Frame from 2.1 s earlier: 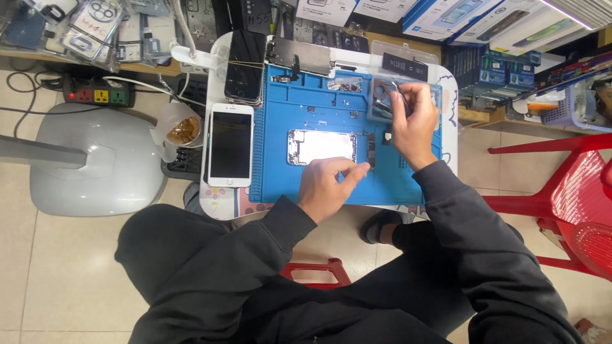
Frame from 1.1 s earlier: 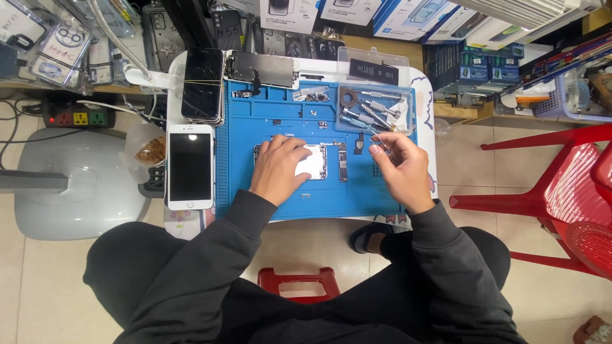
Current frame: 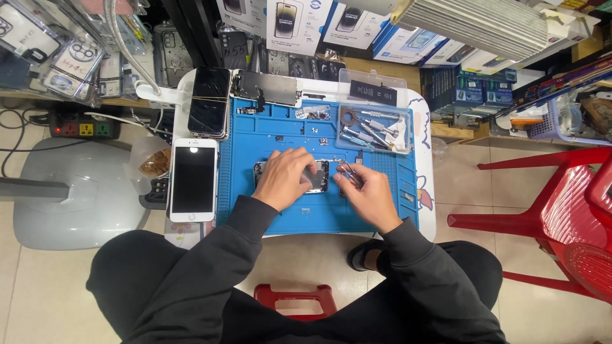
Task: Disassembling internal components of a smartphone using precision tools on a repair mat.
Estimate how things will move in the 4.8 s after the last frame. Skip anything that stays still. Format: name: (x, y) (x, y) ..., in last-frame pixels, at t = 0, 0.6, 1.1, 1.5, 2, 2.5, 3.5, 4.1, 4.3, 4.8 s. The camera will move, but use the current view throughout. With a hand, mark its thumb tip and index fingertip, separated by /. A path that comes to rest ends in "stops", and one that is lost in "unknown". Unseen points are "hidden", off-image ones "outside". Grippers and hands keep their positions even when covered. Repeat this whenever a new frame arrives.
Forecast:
opened silver phone housing: (292, 177) (311, 200) (310, 209) stops
left hand: (308, 185)/(310, 176) (319, 192)/(317, 163) (322, 185)/(321, 163) (317, 182)/(318, 162) stops
right hand: (340, 177)/(339, 172) (339, 169)/(336, 176) (336, 166)/(331, 158) (340, 166)/(330, 163) stops

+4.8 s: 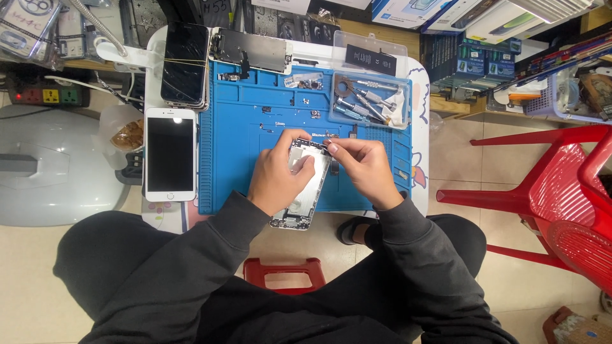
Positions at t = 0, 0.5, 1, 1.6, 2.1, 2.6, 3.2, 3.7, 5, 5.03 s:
metal tweezers: (336, 145) (335, 144) (332, 149) (332, 150) (348, 141) (330, 149) (320, 151) stops
right hand: (331, 145)/(326, 139) (329, 144)/(325, 137) (327, 148)/(322, 145) (327, 149)/(322, 145) (343, 142)/(345, 133) (333, 150)/(332, 144) (327, 151)/(320, 150) stops

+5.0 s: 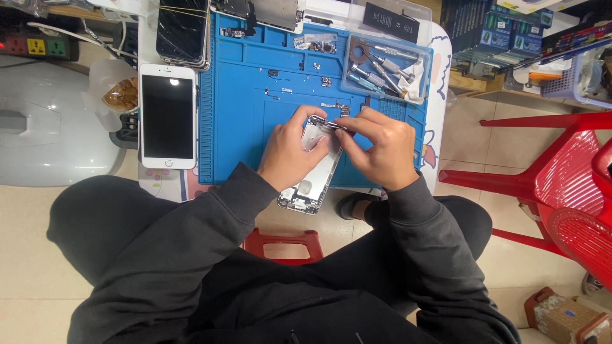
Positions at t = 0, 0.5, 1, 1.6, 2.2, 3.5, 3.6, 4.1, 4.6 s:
opened silver phone housing: (311, 164) (312, 171) (306, 188) (301, 192) (305, 176) (292, 115) stops
metal tweezers: (338, 127) (346, 120) (265, 49) (264, 49) (349, 137) (394, 142) stops
precision screwdriver: hidden hidden hidden hidden (393, 67) (393, 67) (393, 67) (394, 68) (429, 57)
crumpled white tissue: (414, 75) (414, 75) (414, 75) (414, 75) (414, 75) (414, 75) (414, 75) (411, 80) (407, 86)
left hand: (323, 142)/(324, 116) (322, 150)/(323, 125) (316, 163)/(319, 142) (314, 166)/(316, 145) (322, 154)/(321, 140) (297, 105)/(302, 104) (298, 105)/(303, 104) (292, 112)/(308, 97) (294, 111)/(313, 94)
right hand: (340, 127)/(336, 123) (342, 119)/(336, 115) (272, 49)/(268, 49) (272, 50)/(268, 44) (331, 142)/(334, 146) (399, 125)/(401, 131) (405, 117)/(409, 122) (399, 75)/(402, 68) (420, 55)/(421, 52)

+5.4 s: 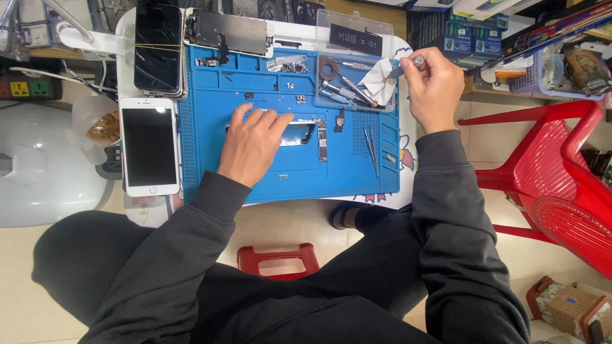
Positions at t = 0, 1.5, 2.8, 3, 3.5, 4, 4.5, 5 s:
precision screwdriver: (409, 66) (409, 75) (377, 106) (380, 102) (386, 92) (328, 132) (317, 133) (314, 132)
crumpled white tissue: (379, 81) (380, 94) stops
left hand: (273, 126)/(290, 115) (271, 128)/(287, 111) (272, 131)/(289, 119) (271, 130)/(288, 118) (275, 140)/(287, 116) (280, 139)/(287, 117) (283, 138)/(281, 130) (283, 141)/(283, 125)
right hand: (404, 58)/(410, 64) (399, 72)/(404, 79) (374, 112)/(372, 108) (375, 105)/(373, 103) (379, 92)/(376, 80) (323, 126)/(325, 130) (303, 131)/(312, 133) (301, 129)/(309, 132)

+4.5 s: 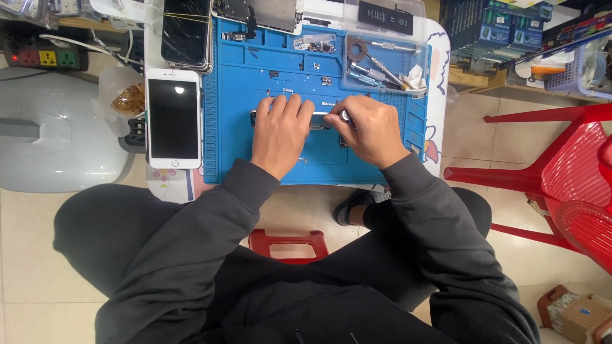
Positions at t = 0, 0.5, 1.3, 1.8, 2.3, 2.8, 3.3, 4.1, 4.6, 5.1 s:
precision screwdriver: (341, 117) (338, 116) (325, 114) hidden hidden hidden hidden hidden hidden hidden
right hand: (328, 113)/(336, 116) (325, 112)/(333, 115) (319, 111)/(324, 108) (325, 107)/(318, 102) (325, 107)/(323, 102) stops

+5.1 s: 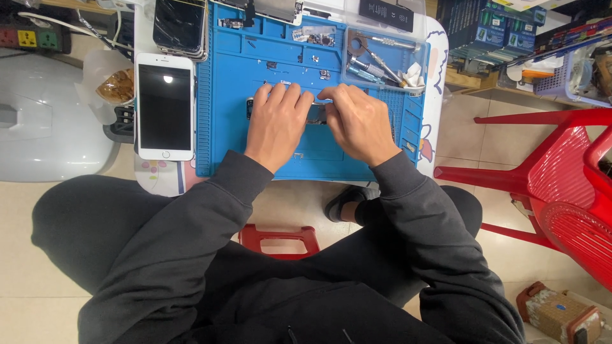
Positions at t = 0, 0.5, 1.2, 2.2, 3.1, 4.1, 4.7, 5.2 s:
metal tweezers: (393, 134) (393, 134) (393, 134) (396, 137) (393, 141) (346, 128) stops
precision screwdriver: hidden hidden (416, 49) (390, 53) stops
right hand: (332, 103)/(324, 99) (337, 101)/(328, 100) (418, 49)/(412, 44) (401, 117)/(406, 119) (386, 138)/(379, 118) (328, 125)/(328, 126) stops

